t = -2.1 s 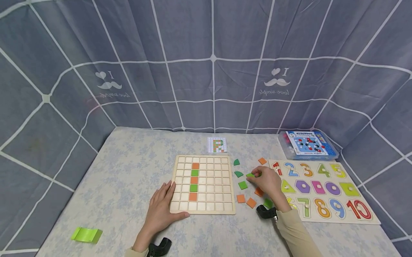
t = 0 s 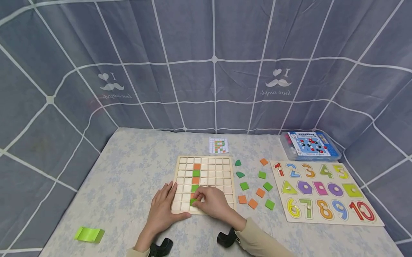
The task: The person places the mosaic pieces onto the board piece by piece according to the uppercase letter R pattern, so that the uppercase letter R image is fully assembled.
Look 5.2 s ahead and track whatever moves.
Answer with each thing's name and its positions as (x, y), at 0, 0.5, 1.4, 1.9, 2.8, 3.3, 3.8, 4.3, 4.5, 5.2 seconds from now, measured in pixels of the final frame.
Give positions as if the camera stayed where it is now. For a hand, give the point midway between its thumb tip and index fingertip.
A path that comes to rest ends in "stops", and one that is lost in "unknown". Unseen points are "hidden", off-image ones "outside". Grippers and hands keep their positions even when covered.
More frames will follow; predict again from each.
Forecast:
light green square tile: (245, 186) (245, 186) (245, 186) (245, 186) (245, 186) (244, 187) (244, 186) (245, 185) (246, 184) (230, 174)
right hand: (191, 204) (191, 207) (192, 208) (199, 199) (239, 180) (241, 183) (242, 187) (241, 186) (241, 186) (227, 176)

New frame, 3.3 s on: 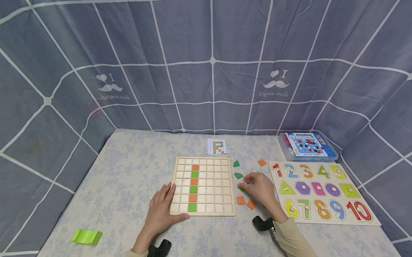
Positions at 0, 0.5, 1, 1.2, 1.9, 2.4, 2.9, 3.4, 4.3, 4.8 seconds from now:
light green square tile: (243, 188) (243, 186) (243, 186) (244, 185) (229, 175) (208, 167) (202, 167) stops
right hand: (240, 184) (240, 187) (240, 187) (240, 187) (226, 177) (206, 166) (201, 167) (201, 168) (204, 166) (226, 157)

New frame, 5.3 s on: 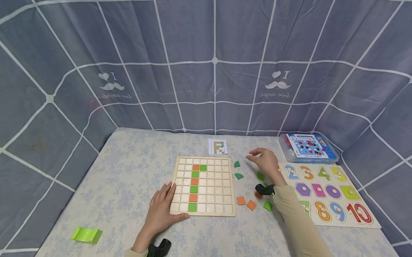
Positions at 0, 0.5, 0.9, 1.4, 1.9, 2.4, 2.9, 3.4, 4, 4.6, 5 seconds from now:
orange square tile: (262, 163) (262, 163) (262, 163) (262, 163) (260, 162) (237, 160) (215, 164) (211, 167) stops
right hand: (246, 156) (256, 159) (259, 162) (259, 162) (257, 162) (234, 161) (213, 164) (208, 166) (209, 167) (209, 168) (216, 164)

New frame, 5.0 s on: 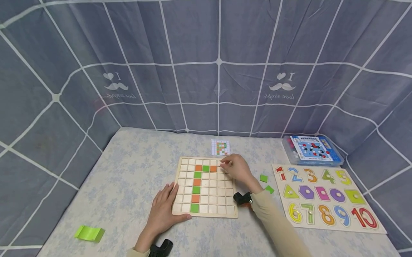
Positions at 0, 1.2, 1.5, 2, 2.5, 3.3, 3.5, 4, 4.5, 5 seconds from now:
dark green quarter-circle tile: (241, 178) (241, 178) (240, 177) (241, 176) (240, 172) (221, 169) stops
right hand: (218, 165) (238, 174) (237, 177) (238, 179) (237, 175) (217, 169) (217, 169) (217, 170) (218, 170) (223, 169)

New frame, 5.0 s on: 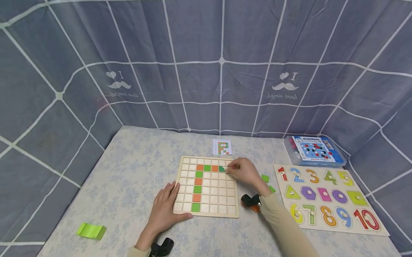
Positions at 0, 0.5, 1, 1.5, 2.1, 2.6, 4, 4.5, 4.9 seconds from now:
light green square tile: (265, 178) (265, 178) (265, 178) (265, 178) (265, 178) (262, 176) (222, 175) stops
right hand: (225, 169) (246, 167) (257, 171) (260, 177) (262, 180) (257, 178) (220, 175) stops

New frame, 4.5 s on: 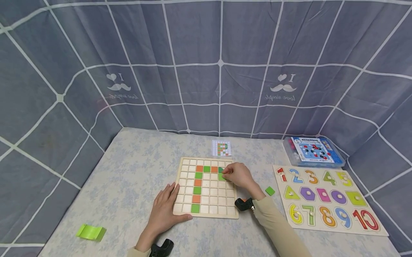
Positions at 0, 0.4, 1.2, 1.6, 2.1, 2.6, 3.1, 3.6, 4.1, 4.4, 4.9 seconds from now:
dark green quarter-circle tile: (240, 166) (240, 166) (240, 166) (240, 166) (241, 166) (241, 167) (242, 169) (243, 170) (243, 170) (232, 176) (223, 182)
right hand: (220, 176) (220, 176) (221, 176) (228, 169) (236, 167) (237, 166) (240, 171) (244, 172) (240, 172) (230, 175) (222, 182)

